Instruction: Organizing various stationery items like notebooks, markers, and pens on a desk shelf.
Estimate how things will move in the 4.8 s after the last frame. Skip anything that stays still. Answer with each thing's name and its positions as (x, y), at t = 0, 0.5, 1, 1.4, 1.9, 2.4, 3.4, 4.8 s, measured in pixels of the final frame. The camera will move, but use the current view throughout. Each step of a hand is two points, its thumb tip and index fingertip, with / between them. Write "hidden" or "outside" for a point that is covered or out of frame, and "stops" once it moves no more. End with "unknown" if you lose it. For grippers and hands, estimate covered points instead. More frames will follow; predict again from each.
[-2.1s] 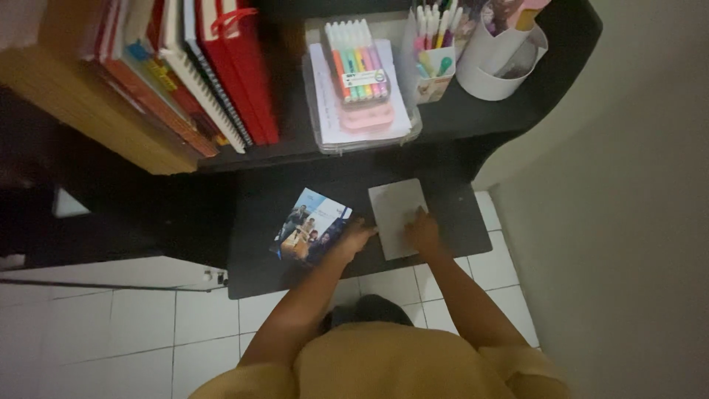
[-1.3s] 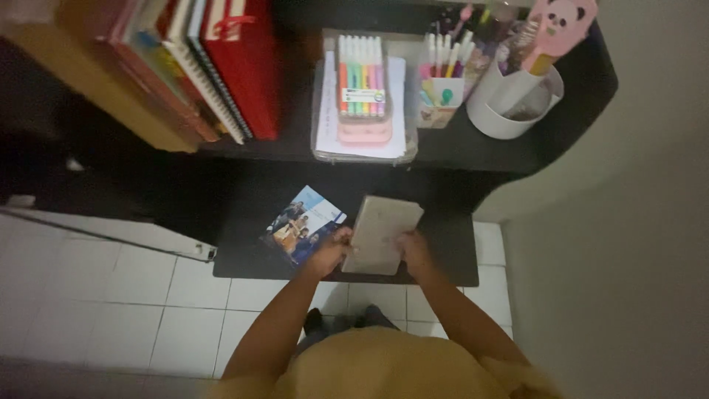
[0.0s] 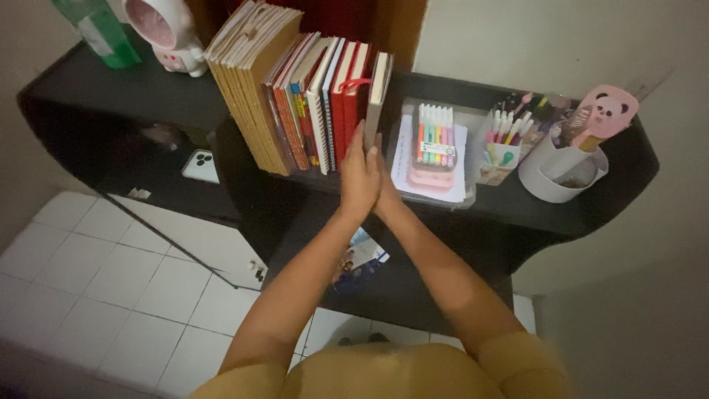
grey notebook: (377, 105) (360, 95) (350, 106) (344, 113) stops
blue photo-cover notebook: (360, 260) (360, 260) (360, 260) (360, 260) (362, 264) (361, 275) (355, 254) (386, 107)
left hand: (371, 148)/(360, 121) (361, 172)/(355, 140) (349, 184)/(350, 163) (345, 243)/(346, 228) (342, 275)/(335, 274) (346, 279)/(339, 273) (336, 265)/(344, 249) (375, 167)/(373, 131)
right hand: (348, 171)/(365, 136) (346, 156)/(375, 126) (351, 166)/(385, 136) (353, 235)/(354, 203) (365, 284)/(375, 266) (369, 278)/(380, 265) (383, 253)/(383, 244) (361, 159)/(381, 132)

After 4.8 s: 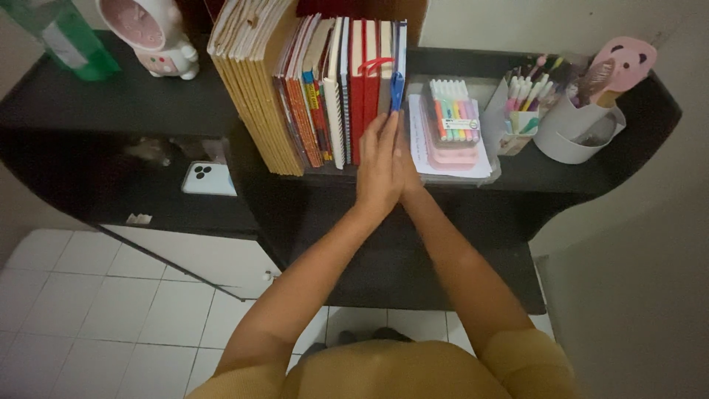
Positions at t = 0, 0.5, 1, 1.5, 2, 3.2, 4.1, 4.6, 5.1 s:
blue photo-cover notebook: (399, 83) (401, 85) (405, 85) (407, 83) (404, 86) (403, 98) stops
clear case stacked with papers and highlighters: (450, 130) (450, 130) (450, 130) (450, 130) (450, 130) (456, 128) (465, 132) stops
left hand: (395, 149)/(391, 111) (383, 152)/(378, 117) (382, 154)/(355, 116) (356, 153)/(329, 119) (337, 154)/(301, 121) (440, 173)/(426, 133) (439, 169)/(423, 131) (439, 170)/(425, 137) (440, 171)/(427, 141)
right hand: (373, 143)/(390, 111) (372, 142)/(403, 111) (365, 145)/(414, 107) (363, 151)/(414, 104) (361, 150)/(409, 106) (468, 160)/(498, 136) (464, 185)/(480, 154) (464, 191)/(477, 156) (458, 187)/(481, 150)

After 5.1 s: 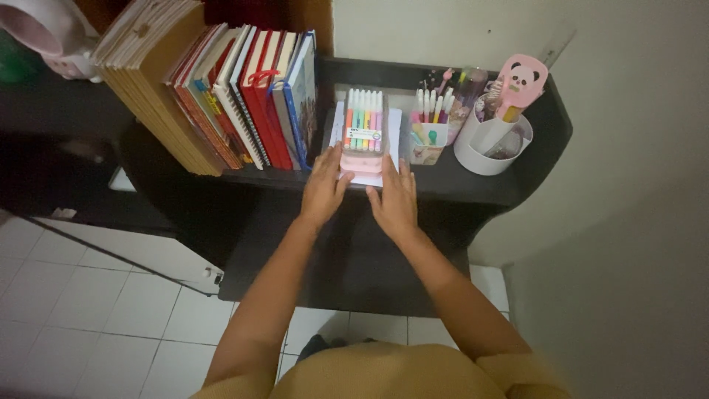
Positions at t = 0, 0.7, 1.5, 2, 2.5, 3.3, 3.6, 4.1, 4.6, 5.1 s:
clear case stacked with papers and highlighters: (364, 137) (365, 139) (363, 143) (363, 153) (365, 159) (361, 203) (338, 237) (301, 256) (292, 251) (290, 243)
left hand: (351, 174)/(338, 143) (357, 180)/(334, 147) (332, 157)/(320, 144) (332, 151)/(314, 145) (331, 161)/(321, 155) (335, 203)/(317, 187) (310, 244)/(295, 223) (279, 259)/(266, 245) (273, 253)/(266, 240) (277, 238)/(270, 224)
right hand: (369, 189)/(389, 153) (373, 186)/(392, 155) (394, 173)/(411, 156) (400, 173)/(412, 157) (401, 185)/(409, 163) (388, 219)/(411, 189) (369, 254)/(390, 218) (326, 265)/(340, 236) (313, 262)/(323, 239) (310, 243)/(311, 237)

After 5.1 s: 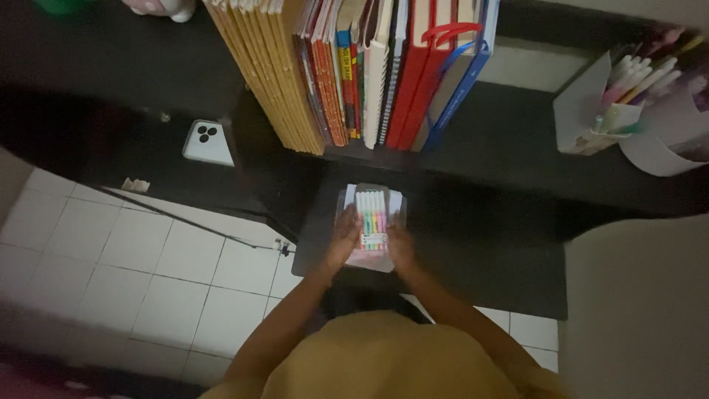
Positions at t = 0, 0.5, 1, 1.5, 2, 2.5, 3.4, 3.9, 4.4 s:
rectangular pen organizer with pens: (604, 109) (604, 109) (604, 109) (587, 115) (571, 150) (523, 240) (427, 228) (443, 228) (443, 228)
left hand: (360, 221)/(350, 204) (356, 223)/(349, 203) (508, 193)/(518, 163) (561, 150)/(552, 105) (548, 191)/(536, 133) (514, 283)/(509, 209) (423, 258)/(422, 233) (484, 231)/(499, 202) (611, 135)/(618, 91)
right hand: (390, 226)/(388, 217) (371, 226)/(383, 215) (536, 187)/(561, 167) (583, 149)/(599, 136) (571, 194)/(581, 181) (521, 279)/(533, 272) (434, 259)/(432, 249) (502, 226)/(501, 217) (632, 171)/(644, 155)

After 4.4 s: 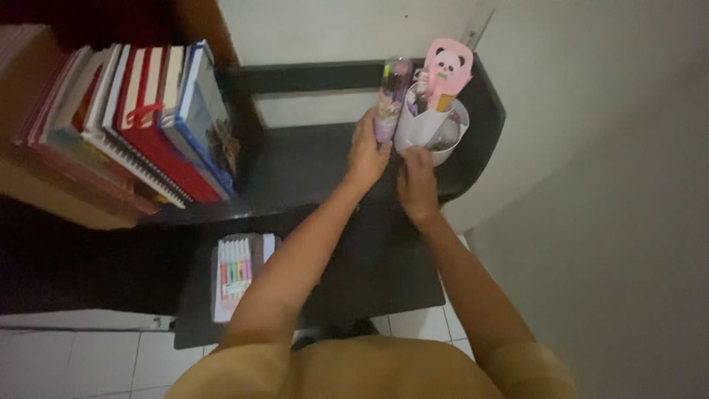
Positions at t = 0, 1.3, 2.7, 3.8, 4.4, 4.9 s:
clear and pink pencil tube: (390, 102) (385, 196) (355, 261) stops
round white stationery holder: (432, 129) (432, 129) (432, 129) (433, 135) (426, 229) (399, 263)
pink panda hand mirror: (448, 67) (448, 67) (448, 67) (436, 83) (435, 229) (411, 251)
left hand: (387, 142)/(373, 108) (383, 224)/(367, 193) (351, 255)/(339, 223) (415, 148)/(414, 131) (406, 251)/(404, 225) (388, 274)/(382, 270)
right hand: (404, 166)/(402, 153) (377, 226)/(388, 192) (368, 249)/(364, 229) (428, 168)/(435, 161) (419, 273)/(417, 265) (406, 293)/(399, 285)

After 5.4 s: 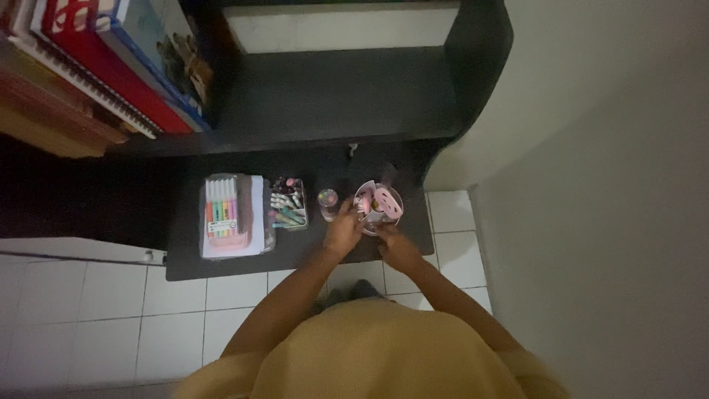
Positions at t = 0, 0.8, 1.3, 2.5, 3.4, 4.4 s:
pink panda hand mirror: (387, 203) (383, 199) (381, 204) (387, 203) (384, 203) (360, 200)
left hand: (361, 222)/(361, 206) (392, 216)/(381, 187) (381, 211)/(376, 196) (381, 200)/(374, 182) (369, 192)/(376, 174) (325, 208)/(320, 194)
right hand: (381, 247)/(376, 228) (388, 189)/(391, 180) (390, 186)/(391, 184) (395, 214)/(396, 205) (395, 195)/(393, 179) (362, 183)/(357, 173)

